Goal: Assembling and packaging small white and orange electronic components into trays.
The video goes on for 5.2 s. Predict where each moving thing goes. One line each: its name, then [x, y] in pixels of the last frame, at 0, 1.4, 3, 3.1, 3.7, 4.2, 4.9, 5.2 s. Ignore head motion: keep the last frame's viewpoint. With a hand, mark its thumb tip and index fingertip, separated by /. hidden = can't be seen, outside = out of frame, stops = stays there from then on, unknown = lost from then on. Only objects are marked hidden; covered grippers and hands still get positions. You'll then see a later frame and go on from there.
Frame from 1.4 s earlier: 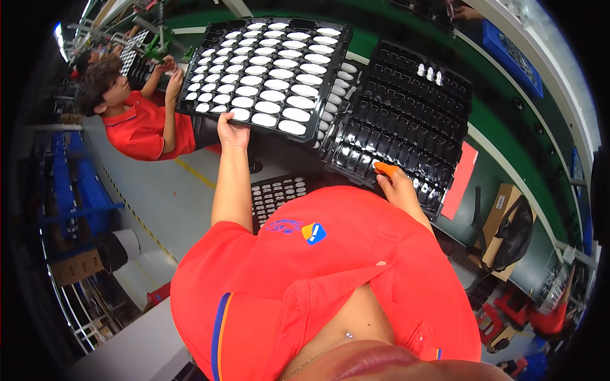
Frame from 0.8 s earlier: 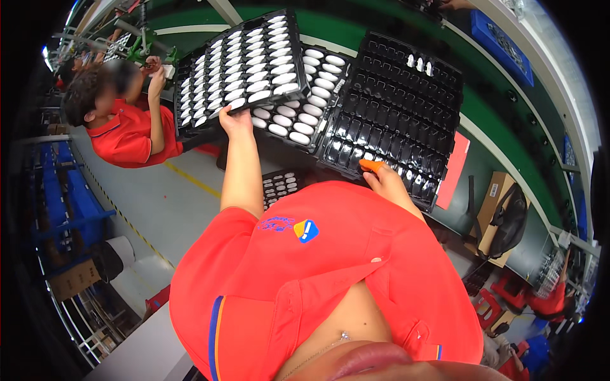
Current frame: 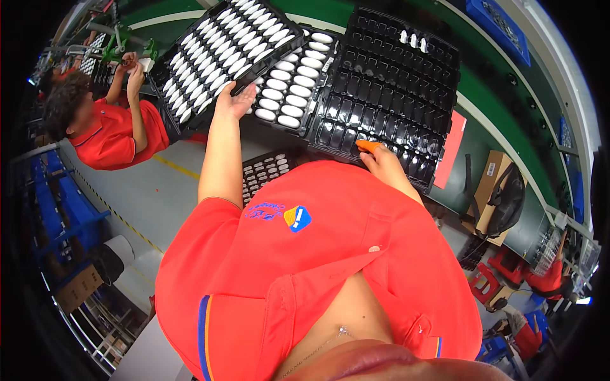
white oval shell: [322, 38] hidden [326, 31] [330, 27] [308, 152] [300, 116] [364, 115] [381, 86]
small white plastic insert: [403, 37] [403, 37] [403, 37] [403, 37] [399, 41] [396, 45] [379, 114] [380, 95]
left hand: [233, 82]/[247, 84] [323, 42]/[325, 37] [325, 37]/[325, 32] [325, 28]/[323, 24] [308, 153]/[302, 136] [292, 118]/[301, 104] [357, 106]/[365, 100] [374, 87]/[378, 84]
right hand: [362, 155]/[362, 144] [369, 168]/[370, 156] [368, 173]/[369, 161] [378, 160]/[377, 147] [395, 34]/[405, 34] [403, 42]/[395, 43] [385, 123]/[391, 111] [388, 102]/[393, 91]

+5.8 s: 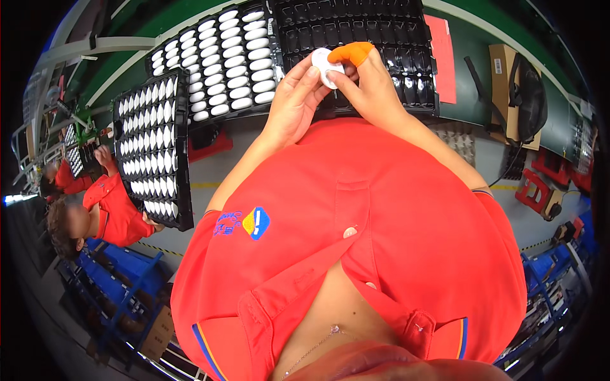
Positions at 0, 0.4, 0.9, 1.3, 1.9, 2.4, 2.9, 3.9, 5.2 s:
white oval shell: [325, 67] [324, 61] [327, 56] [321, 61] [317, 68] [310, 68] [249, 24] [242, 3] [242, 3]
white oval shell: [253, 16] [253, 16] [253, 16] [253, 16] [253, 16] [253, 16] [253, 16] [267, 13] [302, 64]
small white plastic insert: [331, 70] [327, 64] [330, 55] [321, 57] [319, 66] [312, 66] [252, 24] hidden hidden
small white plastic insert: outside outside outside outside outside outside outside outside [294, 30]
left hand: [314, 68]/[322, 52] [322, 58]/[326, 46] [328, 52]/[316, 34] [317, 60]/[318, 52] [311, 68]/[311, 60] [311, 85]/[305, 77] [256, 33]/[254, 30] [250, 14]/[247, 10] [277, 78]/[261, 56]
right hand: [333, 75]/[333, 56] [337, 69]/[335, 50] [340, 49]/[342, 42] [333, 53]/[338, 47] [330, 60]/[338, 55] [326, 61]/[330, 63] [341, 78]/[346, 60] [365, 30]/[361, 19] [306, 20]/[296, 25]

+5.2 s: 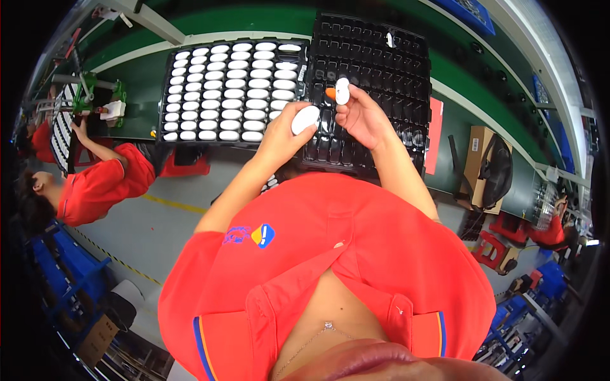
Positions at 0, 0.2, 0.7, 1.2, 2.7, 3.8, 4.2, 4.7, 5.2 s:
white oval shell: [305, 119] [317, 115] [336, 130] [332, 135] [336, 122] [340, 131] [340, 136] [341, 134] [346, 136]
small white plastic insert: [342, 91] [351, 106] [346, 126] [336, 137] [339, 127] [342, 134] [341, 138] [342, 136] [348, 138]
left hand: [313, 126]/[306, 103] [325, 127]/[327, 97] [340, 144]/[341, 117] [338, 152]/[338, 122] [329, 126]/[340, 113] [335, 127]/[343, 117] [332, 130]/[341, 119] [333, 128]/[343, 117] [337, 135]/[347, 121]
right hand: [352, 86]/[343, 88] [358, 107]/[354, 99] [355, 131]/[358, 115] [347, 141]/[352, 128] [356, 131]/[354, 118] [348, 140]/[345, 124] [347, 143]/[344, 128] [349, 139]/[346, 127] [352, 141]/[366, 107]

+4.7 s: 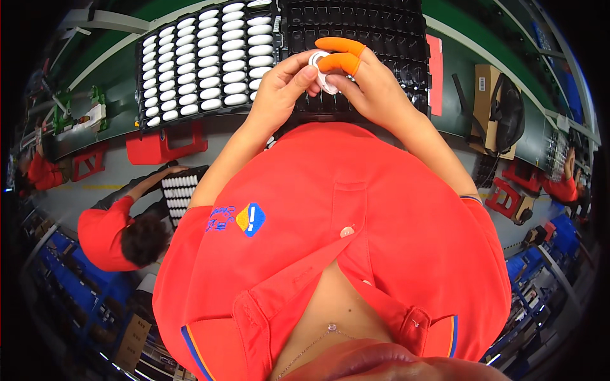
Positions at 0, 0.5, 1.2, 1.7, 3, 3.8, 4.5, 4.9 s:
white oval shell: [324, 72] [332, 74] [295, 50] [283, 19] [263, 9] stops
white oval shell: [259, 21] [259, 21] [259, 21] [259, 21] [259, 21] [266, 17] [251, 19] [289, 36]
small white plastic insert: [325, 73] [332, 75] [296, 51] [285, 20] hidden hidden hidden hidden
small white plastic insert: outside outside outside outside outside outside outside [354, 24]
left hand: [313, 67]/[324, 55] [319, 73]/[329, 58] [286, 46]/[287, 43] [273, 18]/[270, 13] [257, 15]/[256, 13] [261, 24]/[259, 19] [252, 27]/[248, 23] [293, 48]/[281, 26]
right hand: [334, 76]/[328, 62] [338, 78]/[347, 37] [330, 78]/[335, 50] [344, 81]/[343, 66] [356, 91]/[359, 73] outside outside [361, 30]/[359, 29]

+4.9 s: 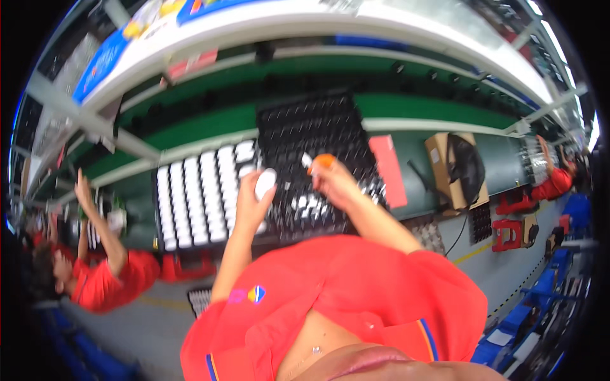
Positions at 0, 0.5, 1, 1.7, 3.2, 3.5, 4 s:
white oval shell: [265, 183] [292, 197] [294, 204] [296, 207] [298, 209] [300, 218] [301, 208]
small white plastic insert: [308, 162] [304, 187] [296, 205] [292, 212] [289, 212] [291, 220] [293, 211]
left hand: [272, 189]/[261, 172] [300, 203]/[290, 180] [302, 211]/[296, 189] [302, 216]/[296, 193] [295, 209]/[297, 201] [296, 217]/[296, 216] [292, 213]/[290, 201]
right hand: [317, 163]/[316, 162] [319, 182]/[321, 167] [314, 192]/[315, 182] [310, 200]/[311, 192] [302, 205]/[302, 198] [303, 213]/[304, 202] [299, 206]/[297, 189]

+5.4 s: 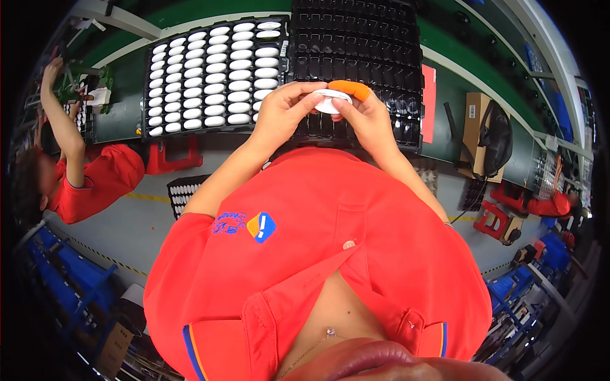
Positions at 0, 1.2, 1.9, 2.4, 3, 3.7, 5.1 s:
mostly empty black plastic tray: [356, 65] [356, 65] [356, 65] [354, 69] [367, 56] [528, 187] hidden
white oval shell: [332, 101] [336, 97] [270, 40] stops
left hand: [318, 95]/[324, 86] [324, 109]/[321, 88] [262, 44]/[261, 42] [269, 56]/[268, 48] [286, 72]/[281, 56] [346, 136]/[354, 129] [363, 123]/[363, 117]
right hand: [337, 100]/[336, 84] [347, 93]/[341, 82] [388, 100]/[391, 87] [411, 114]/[421, 117] [430, 108]/[432, 101] [521, 247]/[517, 235] [569, 133]/[569, 132]

